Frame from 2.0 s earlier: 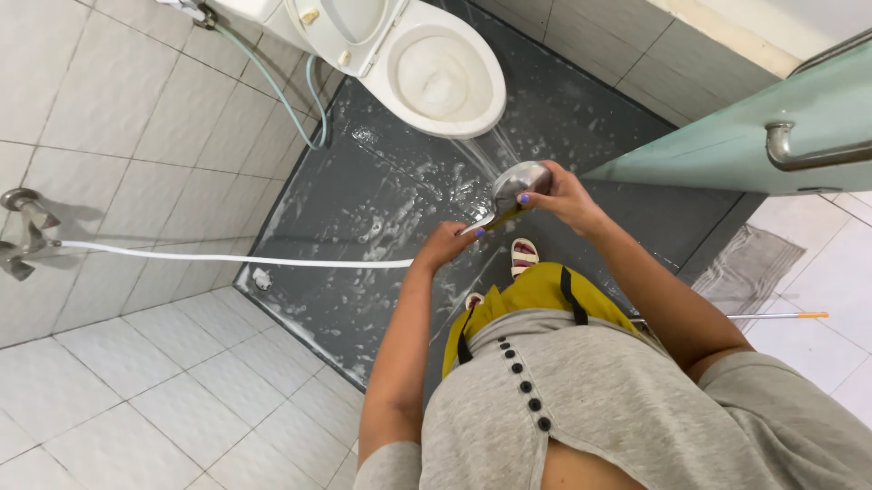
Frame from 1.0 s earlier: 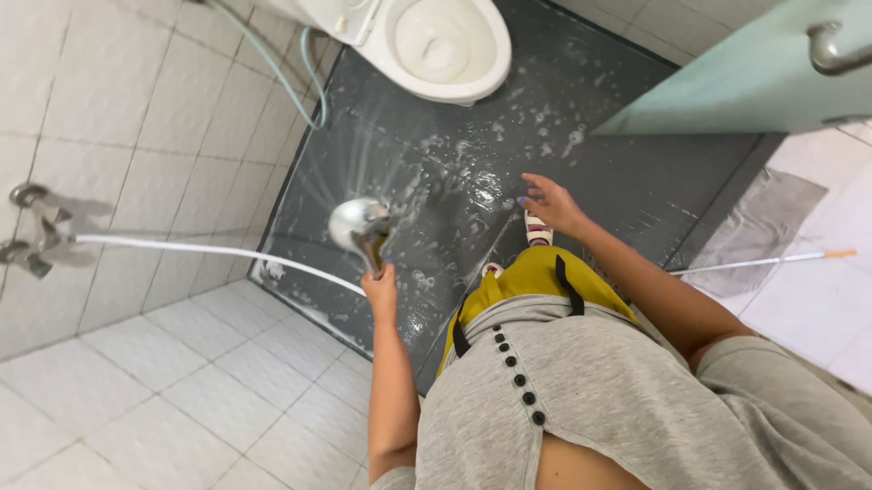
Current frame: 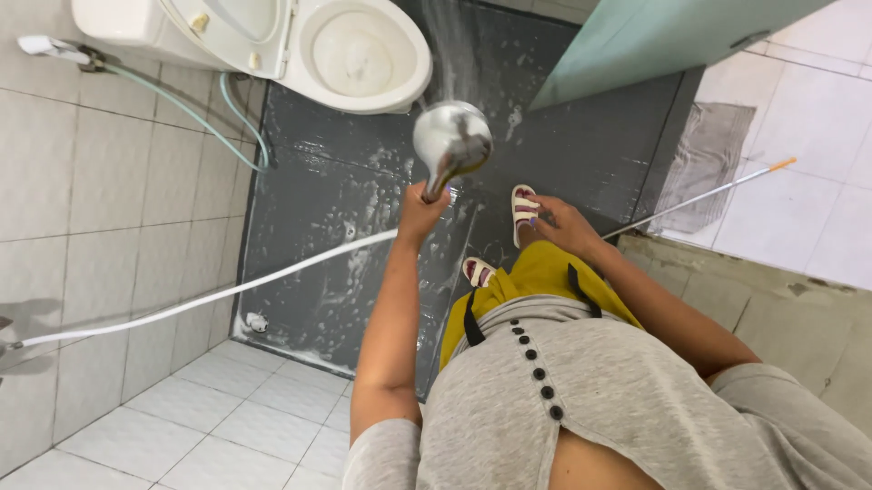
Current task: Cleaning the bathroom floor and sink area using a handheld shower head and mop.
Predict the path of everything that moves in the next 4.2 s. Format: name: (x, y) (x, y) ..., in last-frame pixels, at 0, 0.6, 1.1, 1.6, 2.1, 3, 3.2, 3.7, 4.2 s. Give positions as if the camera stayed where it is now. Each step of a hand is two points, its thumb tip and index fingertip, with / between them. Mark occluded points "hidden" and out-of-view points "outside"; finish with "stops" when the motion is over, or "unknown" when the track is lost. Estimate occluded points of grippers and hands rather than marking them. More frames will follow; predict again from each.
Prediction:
chrome handheld shower head with white hose: (451, 142) (423, 84) (418, 117) (388, 177) (359, 249) (376, 257) (361, 260) (343, 288) (335, 313)
left hand: (446, 189)/(438, 198) (434, 145)/(427, 158) (427, 173)/(423, 184) (404, 227)/(398, 239) (383, 287)/(381, 298) (410, 278)/(408, 279) (402, 266)/(399, 262) (358, 336)/(345, 320) (246, 327)/(244, 300)
right hand: (532, 221)/(528, 194) (525, 181)/(517, 157) (509, 189)/(497, 165) (502, 217)/(486, 195) (503, 225)/(485, 203) (406, 309)/(385, 286) (378, 311)/(382, 299) (355, 327)/(348, 322) (358, 330)/(360, 322)

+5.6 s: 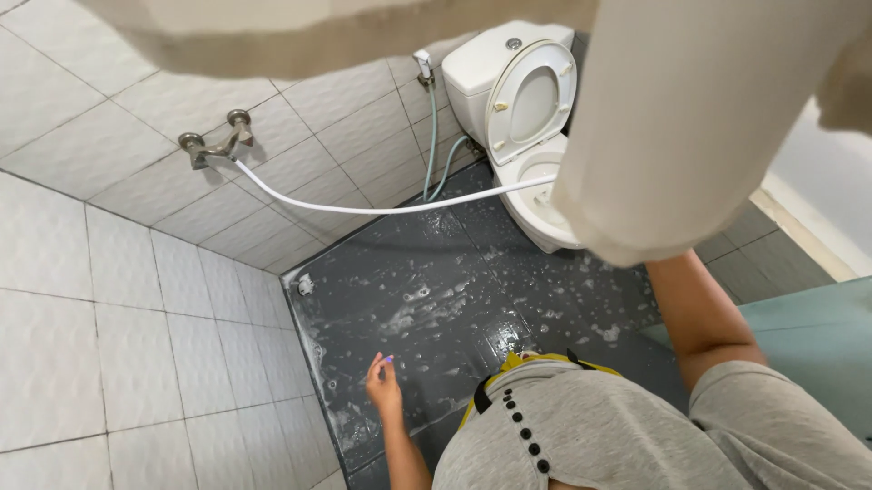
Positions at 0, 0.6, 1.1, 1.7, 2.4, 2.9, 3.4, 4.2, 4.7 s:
chrome handheld shower head with white hose: hidden hidden (559, 172) (573, 146) (516, 160) (491, 176) (447, 231) (431, 340) (420, 288)
left hand: (386, 357)/(388, 354) (387, 365)/(388, 364) (401, 369)/(404, 370) (414, 431)/(396, 439) (449, 480)/(438, 486) (395, 465)/(391, 464) (386, 451)/(391, 452) (379, 467)/(385, 471) (382, 464)/(386, 466)
right hand: (622, 87)/(620, 102) (595, 144)/(593, 150) (531, 199)/(529, 200) (536, 180)/(538, 177) (489, 193)/(494, 197) (462, 210)/(467, 215) (410, 257)/(419, 259) (441, 348)/(439, 343) (405, 317)/(399, 312)

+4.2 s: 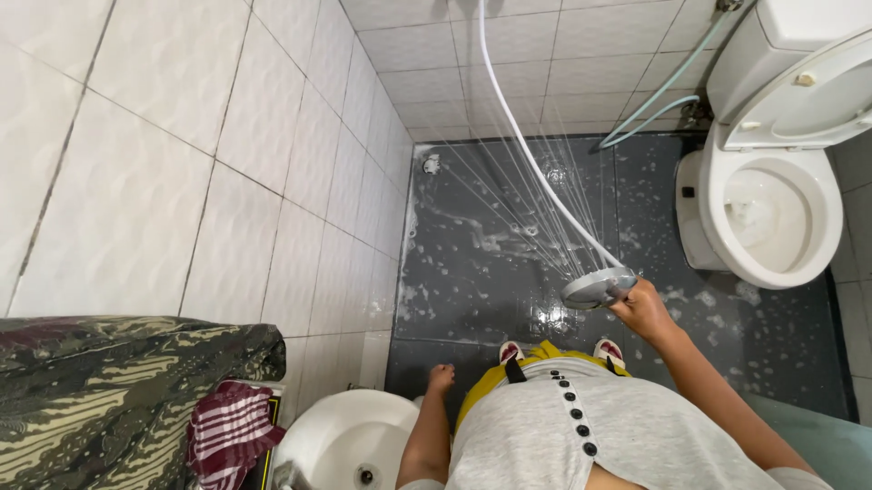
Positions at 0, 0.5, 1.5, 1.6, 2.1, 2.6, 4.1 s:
chrome handheld shower head with white hose: (601, 287) (662, 235) (573, 220) (578, 220) (682, 217) (573, 236) (685, 217)
right hand: (608, 300)/(608, 295) (620, 254)/(618, 246) (564, 247)/(566, 246) (569, 248)/(571, 246) (594, 239)/(595, 248) (565, 266)/(566, 268) (658, 243)/(657, 253)

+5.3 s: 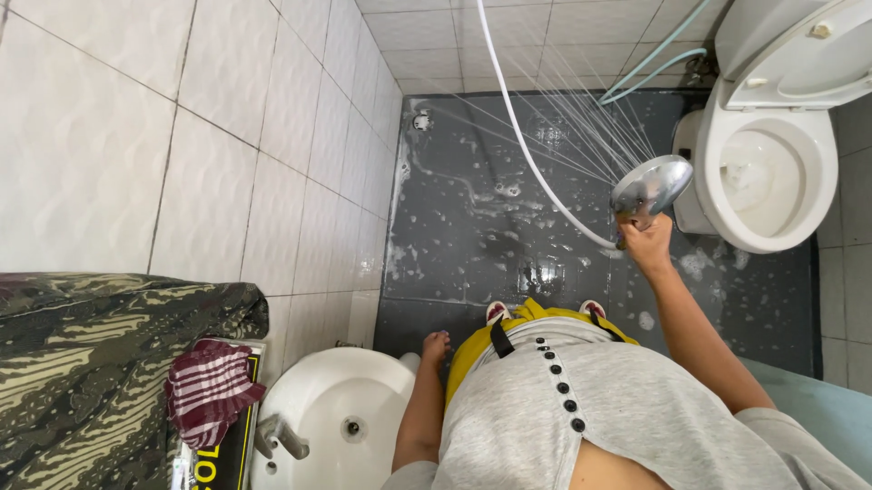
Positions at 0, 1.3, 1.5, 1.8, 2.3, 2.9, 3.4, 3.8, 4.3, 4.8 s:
chrome handheld shower head with white hose: (649, 191) (596, 193) (604, 191) (610, 191) (714, 116) (728, 160) (593, 225) (565, 274) (538, 307) (554, 261)
left hand: (449, 327)/(450, 329) (459, 339)/(461, 344) (480, 370)/(480, 375) (533, 427)/(533, 434) (511, 434)/(515, 438) (486, 430)/(486, 437) (487, 429)/(489, 433) (487, 428)/(492, 432) (489, 432)/(494, 436) (483, 425)/(490, 432)
right hand: (620, 215)/(622, 226) (564, 219)/(566, 213) (585, 217)/(586, 210) (602, 216)/(597, 210) (647, 139)/(647, 151) (643, 194)/(635, 204) (588, 241)/(580, 236) (580, 281)/(579, 276) (556, 311)/(552, 304) (576, 267)/(578, 259)

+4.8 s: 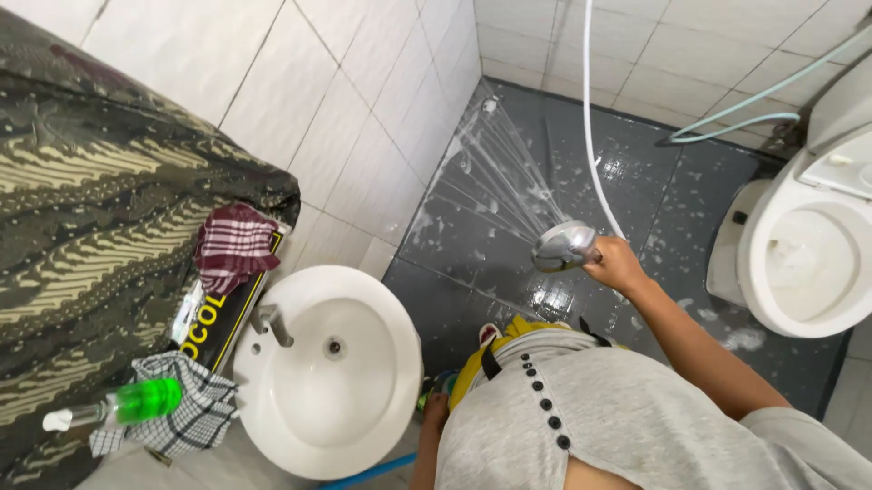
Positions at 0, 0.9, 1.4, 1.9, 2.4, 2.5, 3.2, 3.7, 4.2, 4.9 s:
chrome handheld shower head with white hose: (567, 248) (623, 234) (640, 225) (655, 228) (730, 213) (723, 213) (779, 232) (822, 258) (863, 285) outside
left hand: (448, 386)/(452, 395) (453, 384)/(452, 392) (451, 376)/(450, 384) (450, 378)/(448, 384) (447, 407)/(447, 405) (447, 407)/(447, 403) (459, 338)/(453, 338) (457, 342)/(459, 346) stops
right hand: (585, 260)/(590, 253) (619, 248)/(618, 247) (622, 250)/(623, 252) (624, 248)/(622, 252) (675, 213)/(669, 234) (671, 215)/(665, 231) (725, 219)/(716, 240) (772, 236)/(753, 250) (822, 258)/(789, 267) (844, 212)/(816, 225)

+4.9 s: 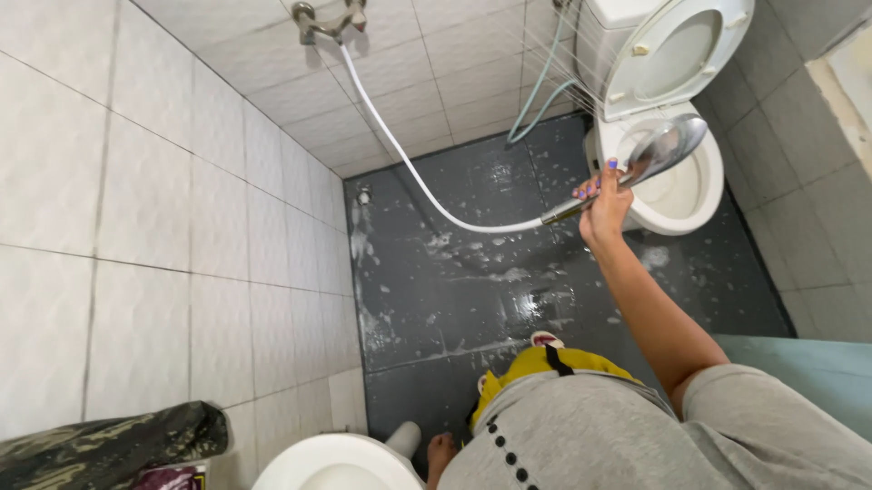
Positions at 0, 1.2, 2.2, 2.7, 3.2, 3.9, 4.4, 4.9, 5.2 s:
chrome handheld shower head with white hose: (654, 155) (521, 198) (414, 368) (409, 420) (395, 413) (382, 451) (375, 467) (345, 462) (349, 449)
left hand: (450, 421)/(453, 425) (468, 430)/(467, 435) (551, 489)/outside outside outside outside outside outside outside
right hand: (615, 156)/(608, 173) (501, 231)/(507, 231) (432, 359)/(438, 351) (429, 402)/(427, 393) (409, 405)/(406, 400) (398, 429)/(395, 422) (385, 441)/(383, 431) (366, 449)/(367, 437) (371, 435)/(373, 425)

